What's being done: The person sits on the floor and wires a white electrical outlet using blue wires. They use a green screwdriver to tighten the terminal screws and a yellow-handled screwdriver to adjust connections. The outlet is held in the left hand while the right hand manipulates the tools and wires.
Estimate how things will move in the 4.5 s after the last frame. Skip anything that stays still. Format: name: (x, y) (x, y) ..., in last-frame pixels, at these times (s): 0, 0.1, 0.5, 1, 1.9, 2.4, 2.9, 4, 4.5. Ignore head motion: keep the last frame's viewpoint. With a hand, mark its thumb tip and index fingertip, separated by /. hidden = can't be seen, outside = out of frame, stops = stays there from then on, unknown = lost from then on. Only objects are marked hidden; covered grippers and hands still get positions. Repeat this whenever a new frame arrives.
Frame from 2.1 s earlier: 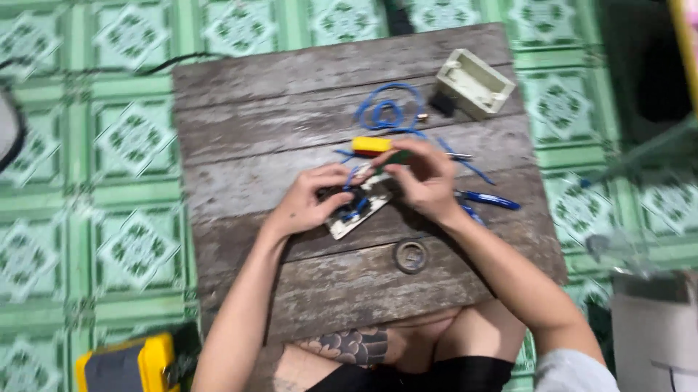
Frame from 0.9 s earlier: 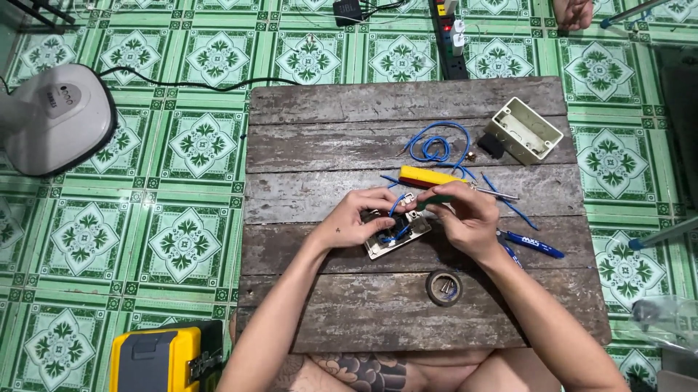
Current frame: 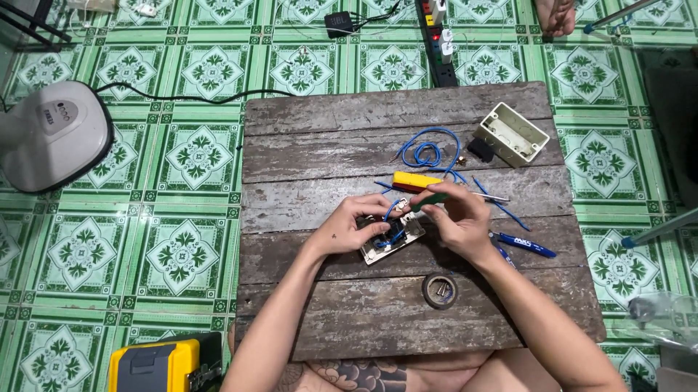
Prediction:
right hand: (423, 206)/(427, 184) (422, 205)/(426, 184) (420, 203)/(428, 179) (422, 201)/(430, 170) (420, 205)/(430, 179) (421, 205)/(433, 184) (414, 210)/(418, 198) (428, 203)/(445, 178) (422, 206)/(433, 184)

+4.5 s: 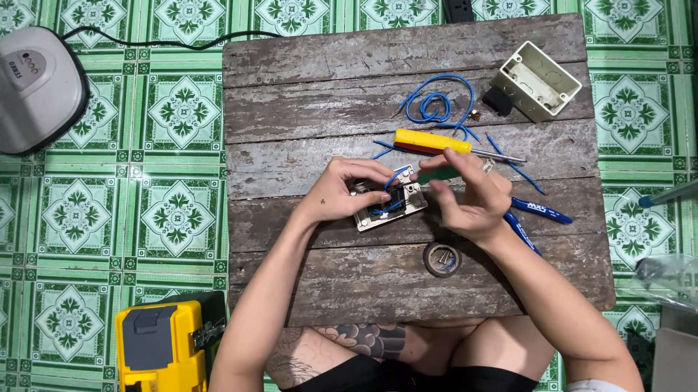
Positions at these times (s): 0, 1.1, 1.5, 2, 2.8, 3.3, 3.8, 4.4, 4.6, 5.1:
white electrical outlet with blue wires: (389, 203) (387, 201) (388, 201) (384, 199) (381, 186) stops
green screwdriver: (438, 174) (433, 183) (450, 166) hidden hidden hidden hidden hidden hidden hidden
left hand: (387, 196)/(393, 188) (391, 198)/(393, 189) (388, 198)/(390, 185) (385, 192)/(385, 182) (380, 171)/(385, 168) (380, 168)/(386, 166) (379, 163)/(385, 162) (374, 164)/(381, 163) (372, 163)/(382, 165) (377, 166)/(379, 159)
right hand: (428, 178)/(442, 153) (420, 183)/(427, 180) (445, 170)/(471, 132) (413, 167)/(402, 147) (387, 189)/(394, 165) stops

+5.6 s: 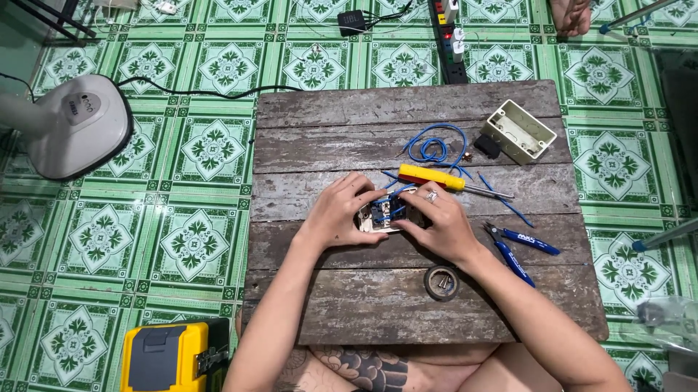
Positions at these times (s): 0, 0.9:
white electrical outlet with blue wires: (389, 213) (391, 192)
left hand: (385, 234)/(385, 194) (388, 204)/(384, 175)
right hand: (399, 219)/(401, 197) (414, 220)/(404, 197)

